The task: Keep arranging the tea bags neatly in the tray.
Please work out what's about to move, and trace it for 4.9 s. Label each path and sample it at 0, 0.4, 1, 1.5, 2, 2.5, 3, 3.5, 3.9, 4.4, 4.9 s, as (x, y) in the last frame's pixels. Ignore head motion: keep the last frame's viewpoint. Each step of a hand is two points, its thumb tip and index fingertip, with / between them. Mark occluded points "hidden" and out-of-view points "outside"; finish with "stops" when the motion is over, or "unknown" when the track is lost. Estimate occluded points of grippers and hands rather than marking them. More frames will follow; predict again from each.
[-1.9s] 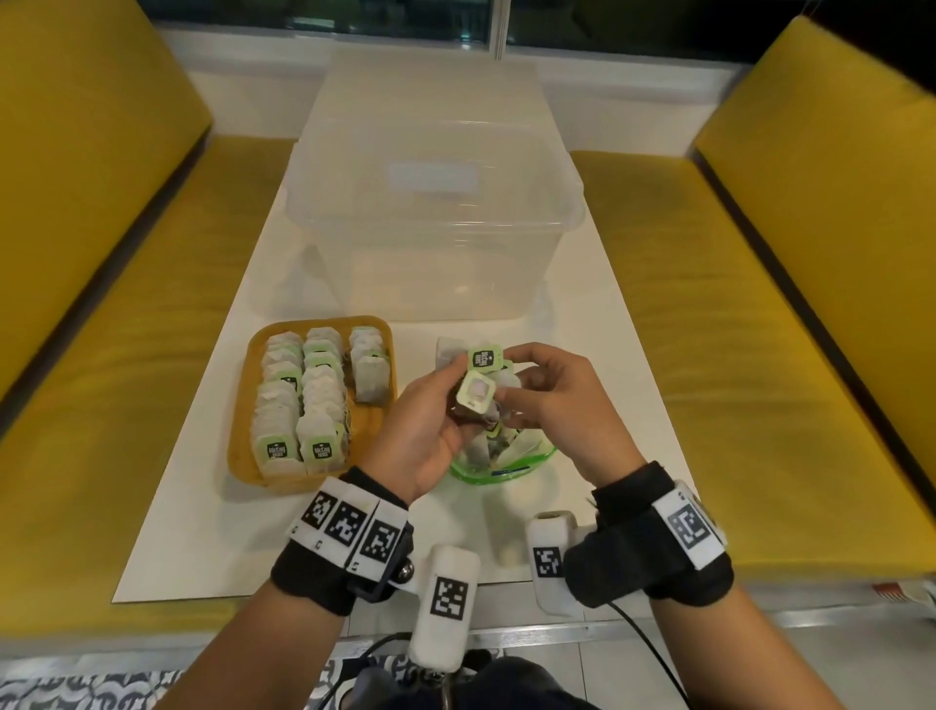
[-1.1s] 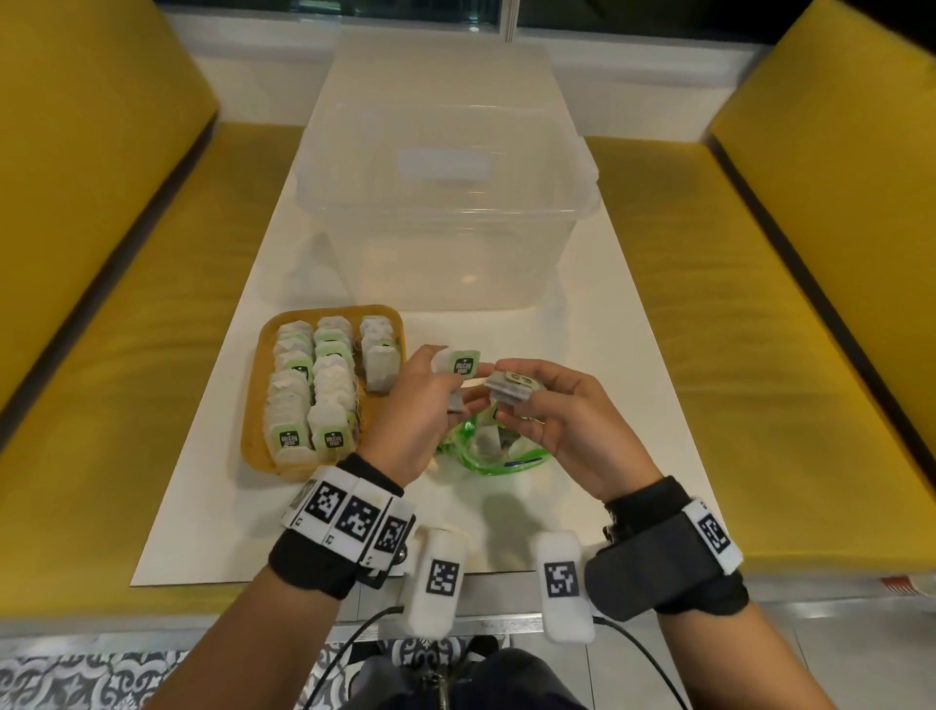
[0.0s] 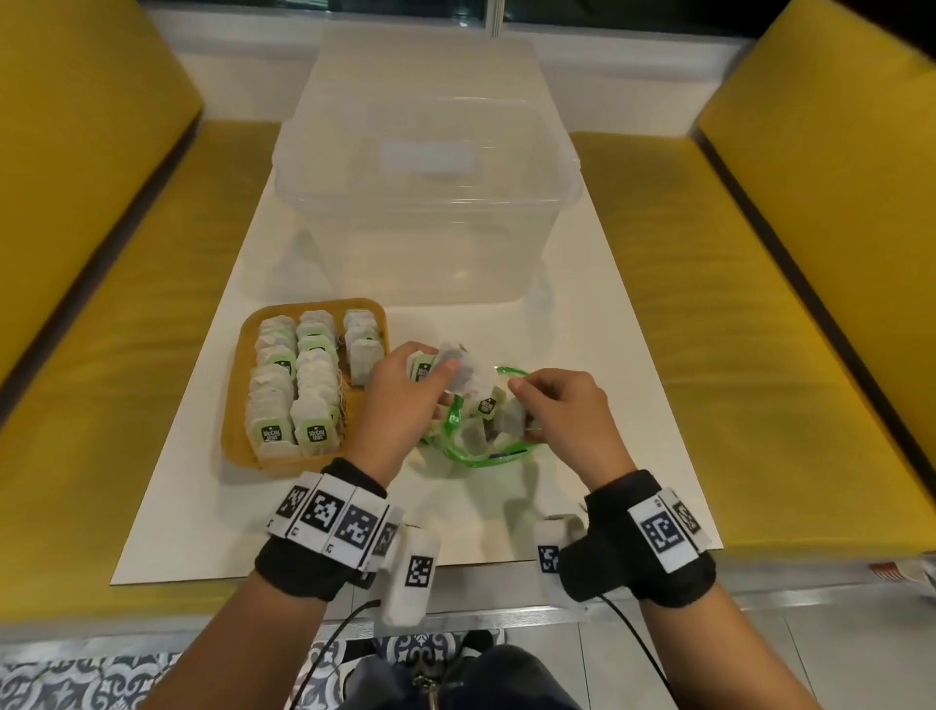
bunch of tea bags: (436, 369) (445, 383) (415, 386) (400, 398) (430, 383) (414, 376) (414, 380) (438, 370) (413, 367) (475, 377) (425, 367)
left hand: (454, 354)/(450, 355) (461, 359)/(469, 364) (399, 292)/(473, 336) (421, 389)/(448, 362) (452, 301)/(478, 328) (439, 359)/(461, 339) (434, 325)/(451, 337) (458, 344)/(481, 332) (427, 319)/(450, 310) (471, 297)/(508, 321) (446, 341)/(456, 323)
right hand: (513, 377)/(511, 401) (496, 408)/(463, 365) (425, 372)/(429, 362) (492, 423)/(477, 428) (493, 358)/(482, 367) (516, 386)/(508, 395) (531, 362)/(539, 376) (493, 361)/(501, 363) (516, 411)/(509, 411) (494, 356)/(497, 354) (509, 415)/(513, 417)

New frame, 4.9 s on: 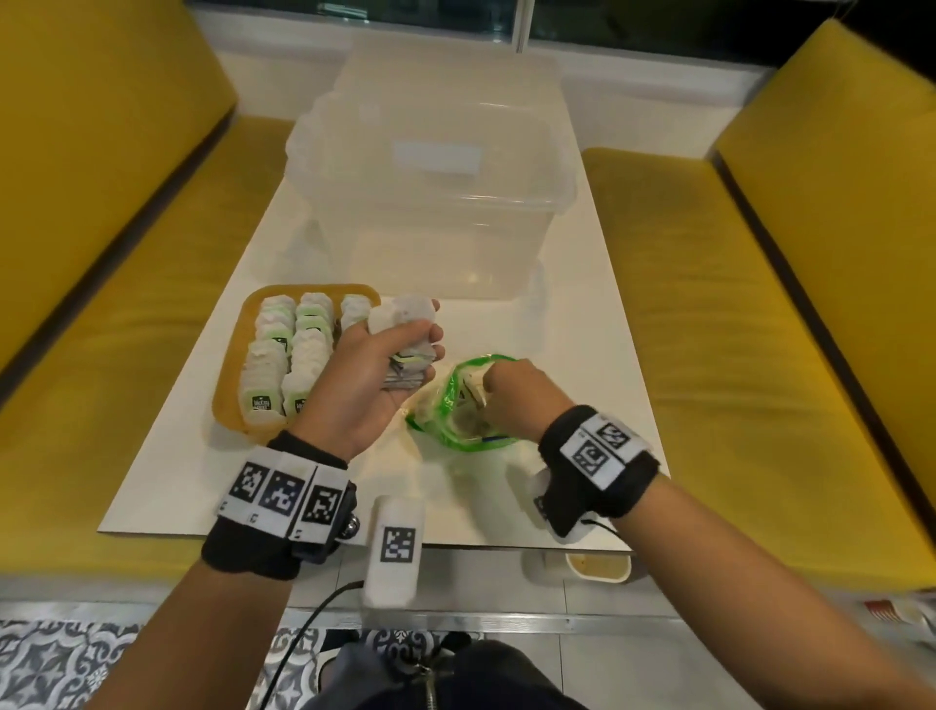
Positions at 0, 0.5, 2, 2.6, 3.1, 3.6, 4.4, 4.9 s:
bunch of tea bags: (405, 345) (387, 343) (313, 355) (257, 341) (244, 338) (129, 295) (122, 329) (96, 343)
green-rimmed clear plastic bag: (465, 405) (464, 411) (427, 432) stops
white tea bag with green tag: hidden hidden hidden hidden hidden (258, 228) (287, 215) (319, 174)
left hand: (427, 322)/(438, 306) (409, 319)/(421, 303) (332, 304)/(366, 298) (280, 311)/(295, 287) (295, 343)/(300, 323) (170, 265)/(180, 263) (137, 288)/(150, 280) (106, 299)/(113, 291)
right hand: (490, 404)/(494, 407) (483, 409)/(495, 413) (310, 372)/(322, 321) (276, 365)/(270, 340) (225, 304)/(205, 302) (278, 190)/(240, 172) (303, 168)/(281, 178) (337, 135)/(328, 138)

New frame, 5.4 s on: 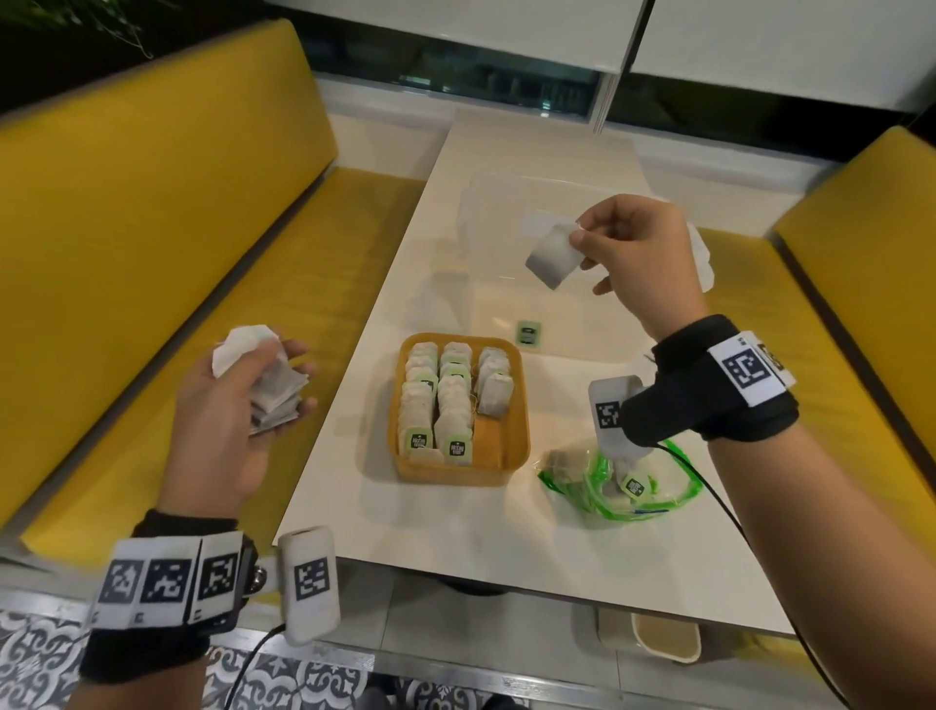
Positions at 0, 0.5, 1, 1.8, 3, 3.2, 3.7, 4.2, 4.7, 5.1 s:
bunch of tea bags: (260, 378) (230, 397) (246, 412) (253, 407) (354, 412) (422, 399) (456, 417) (469, 430) (457, 430) (480, 432)
white tea bag with green tag: (554, 256) (510, 327) (508, 384) (486, 393) (494, 403) stops
small bundle of white tea bags: hidden hidden hidden hidden hidden hidden (507, 409) (516, 423) (541, 392) (533, 396)
left hand: (269, 333)/(273, 331) (237, 351)/(243, 347) (256, 371)/(266, 366) (262, 370)/(271, 366) (363, 393)/(390, 385) (449, 393)/(465, 378) (487, 410)/(495, 384) (504, 426)/(507, 393) (478, 402)/(486, 382) (507, 385)/(509, 390)
right hand: (578, 228)/(580, 229) (535, 313)/(535, 316) (516, 350)/(509, 358) (502, 382)/(496, 388) (429, 339)/(425, 345) (430, 382)/(419, 353) (515, 390)/(518, 386) (514, 412)/(506, 390) (563, 376)/(550, 373) (549, 378)/(539, 379)

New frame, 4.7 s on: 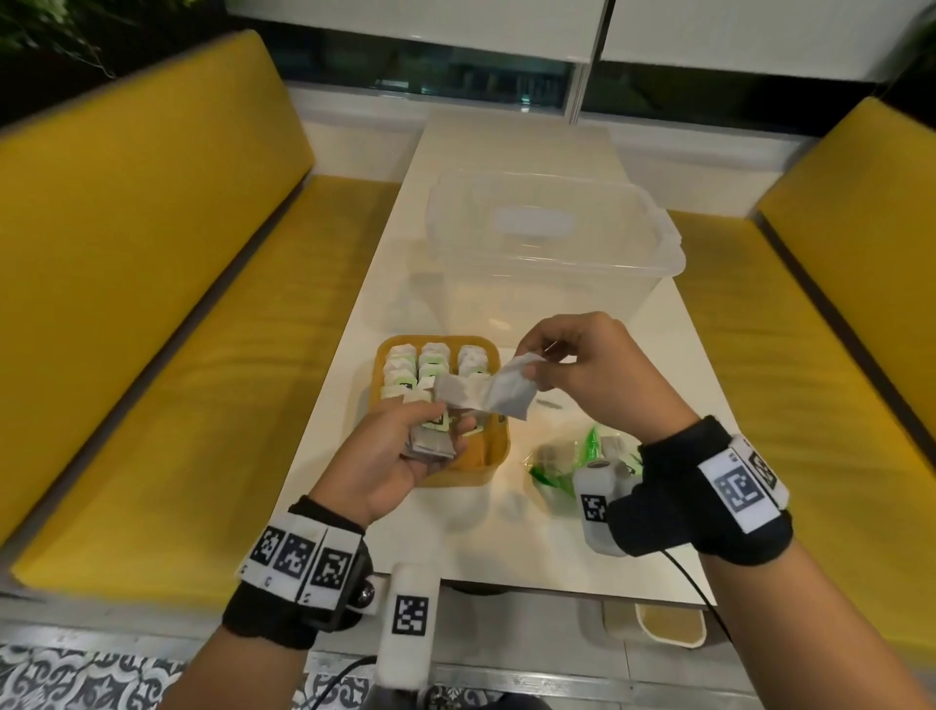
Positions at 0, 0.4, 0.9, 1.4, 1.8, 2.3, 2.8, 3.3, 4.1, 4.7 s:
bunch of tea bags: (430, 430) (453, 432) (401, 389) (383, 376) (338, 401) (359, 390) (413, 372) (435, 390) (433, 383) (448, 410)
small bundle of white tea bags: (510, 386) (502, 391) (522, 363) (470, 398) (463, 406) (455, 414) (457, 379) (474, 384) (464, 339) (468, 348)
left hand: (448, 401)/(458, 381) (477, 382)/(479, 387) (434, 346)/(439, 354) (396, 367)/(390, 360) (347, 388)/(343, 383) (372, 382)/(366, 376) (427, 369)/(434, 369) (464, 371)/(478, 371) (477, 395)/(473, 367) (486, 417)/(482, 399)
right hand: (532, 369)/(518, 366) (517, 372)/(506, 374) (536, 344)/(524, 339) (457, 349)/(449, 358) (457, 431)/(455, 422) (464, 403)/(455, 391) (453, 389)/(463, 377) (463, 397)/(496, 386) (480, 316)/(477, 306) (482, 326)/(479, 315)

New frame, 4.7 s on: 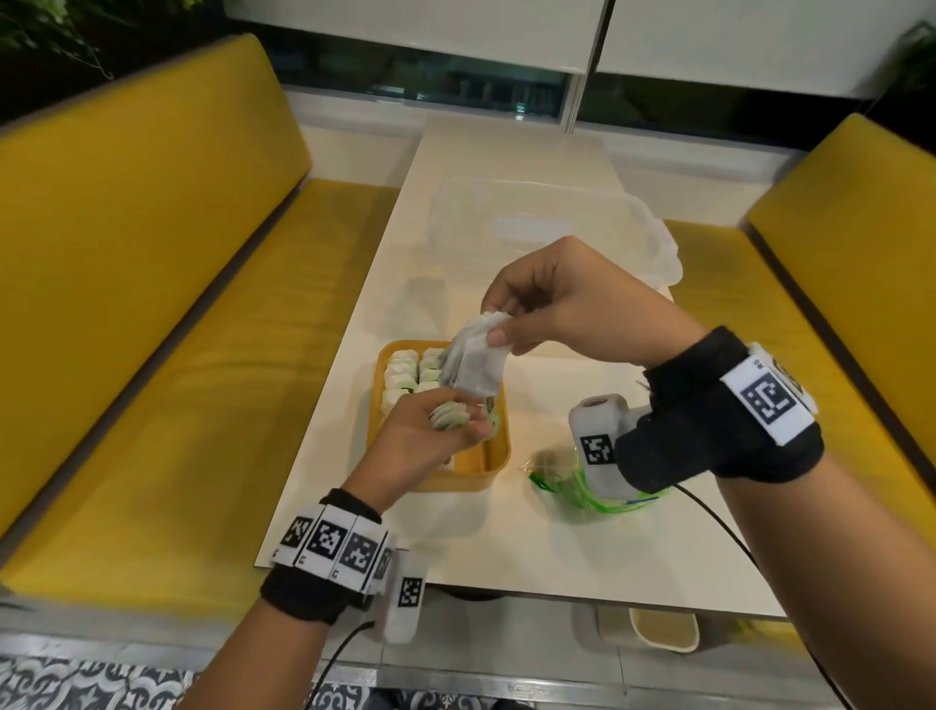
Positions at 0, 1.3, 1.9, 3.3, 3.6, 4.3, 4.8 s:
bunch of tea bags: (452, 416) (417, 373) (278, 433) hidden hidden (449, 397) (373, 392)
small bundle of white tea bags: (475, 356) (474, 378) (470, 419) (479, 424) (480, 422) (479, 422) (480, 412)
left hand: (490, 423)/(486, 405) (434, 372)/(437, 347) (309, 421)/(317, 414) (447, 409)/(463, 408) (438, 406)/(458, 396) (448, 409)/(467, 407) (387, 366)/(402, 363)
right hand: (490, 334)/(486, 323) (481, 367)/(476, 358) (478, 400)/(468, 402) (488, 390)/(484, 396) (493, 390)/(493, 397) (491, 388)/(493, 392) (523, 337)/(515, 338)

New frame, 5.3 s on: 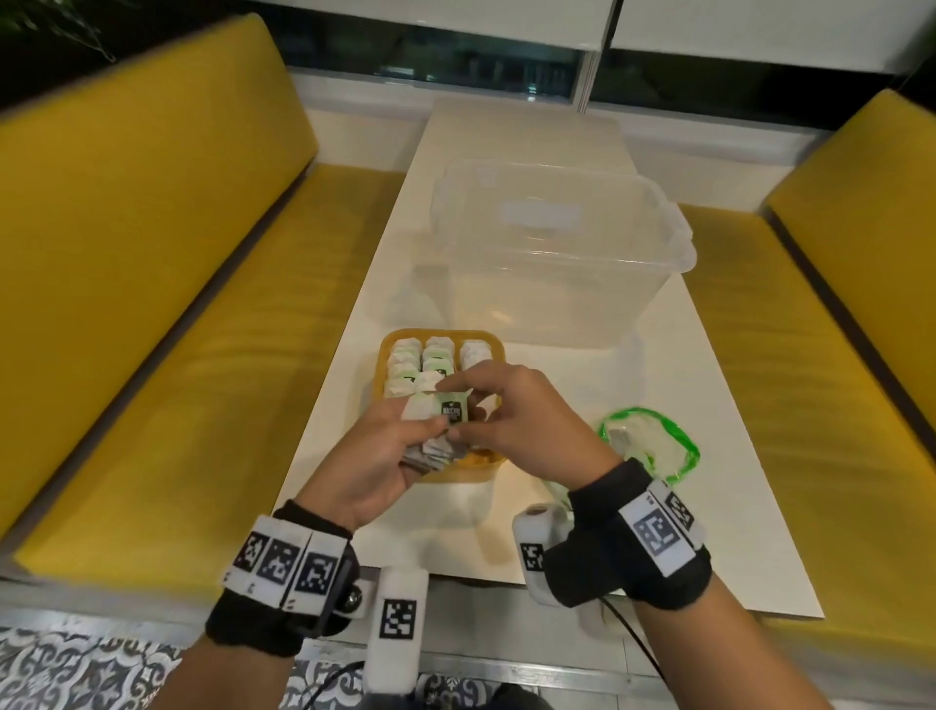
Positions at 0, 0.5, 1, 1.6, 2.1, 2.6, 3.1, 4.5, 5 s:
bunch of tea bags: (431, 433) (433, 455) (419, 454) (413, 463) (440, 482) (417, 482) (422, 470) (293, 479) (375, 447)
green-tagged tea bags: hidden (460, 434) (456, 438) (468, 449) (459, 472) (482, 452) (479, 451) (479, 439) (475, 441)
left hand: (450, 414)/(463, 390) (453, 447)/(466, 411) (448, 436)/(451, 409) (431, 451)/(445, 421) (433, 428)/(465, 423) (446, 444)/(464, 425) (455, 436)/(458, 413) (313, 446)/(322, 436) (387, 441)/(391, 405)
right hand: (452, 432)/(435, 388) (471, 426)/(473, 421) (463, 422)/(464, 415) (476, 431)/(471, 413) (466, 460)/(466, 454) (501, 436)/(503, 431) (488, 439)/(496, 435) (478, 405)/(472, 401) (441, 360)/(443, 360)

